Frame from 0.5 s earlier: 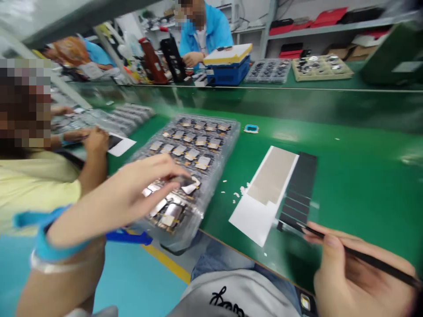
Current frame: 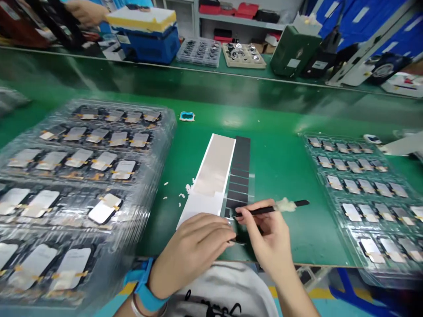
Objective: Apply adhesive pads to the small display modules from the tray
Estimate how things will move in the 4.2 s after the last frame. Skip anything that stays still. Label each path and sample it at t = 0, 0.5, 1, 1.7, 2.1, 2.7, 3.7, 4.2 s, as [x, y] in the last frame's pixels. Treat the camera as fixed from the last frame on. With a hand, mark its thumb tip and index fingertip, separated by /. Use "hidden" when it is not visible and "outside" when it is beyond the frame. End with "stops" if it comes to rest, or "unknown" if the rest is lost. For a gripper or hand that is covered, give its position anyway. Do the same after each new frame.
black tweezers with wrapped grip: [272, 209] [270, 208] [270, 208] [273, 197] [277, 218] [281, 229] [275, 241] [273, 242]
small display module: [229, 238] [232, 233] [232, 232] [230, 229] [207, 222] [212, 221] [211, 214] [211, 214]
left hand: [231, 238]/[240, 241] [229, 234]/[235, 237] [227, 233]/[233, 236] [222, 231]/[228, 233] [213, 218]/[210, 225] [211, 220]/[218, 215] [213, 219]/[222, 187] [212, 218]/[223, 189]
right hand: [245, 210]/[246, 210] [243, 211]/[245, 211] [244, 210]/[246, 210] [252, 202]/[256, 205] [248, 216]/[257, 219] [242, 217]/[249, 224] [233, 221]/[239, 228] [232, 222]/[239, 227]

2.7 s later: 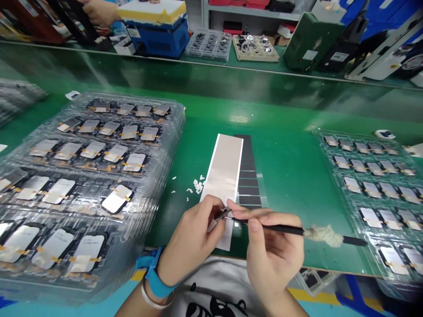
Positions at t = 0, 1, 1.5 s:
black tweezers with wrapped grip: [297, 231] [290, 242] [288, 244]
left hand: [219, 217]/[226, 212] [221, 215]/[231, 184] [220, 214]/[232, 186]
right hand: [253, 215]/[261, 223] [243, 219]/[251, 226] [242, 220]/[250, 225]

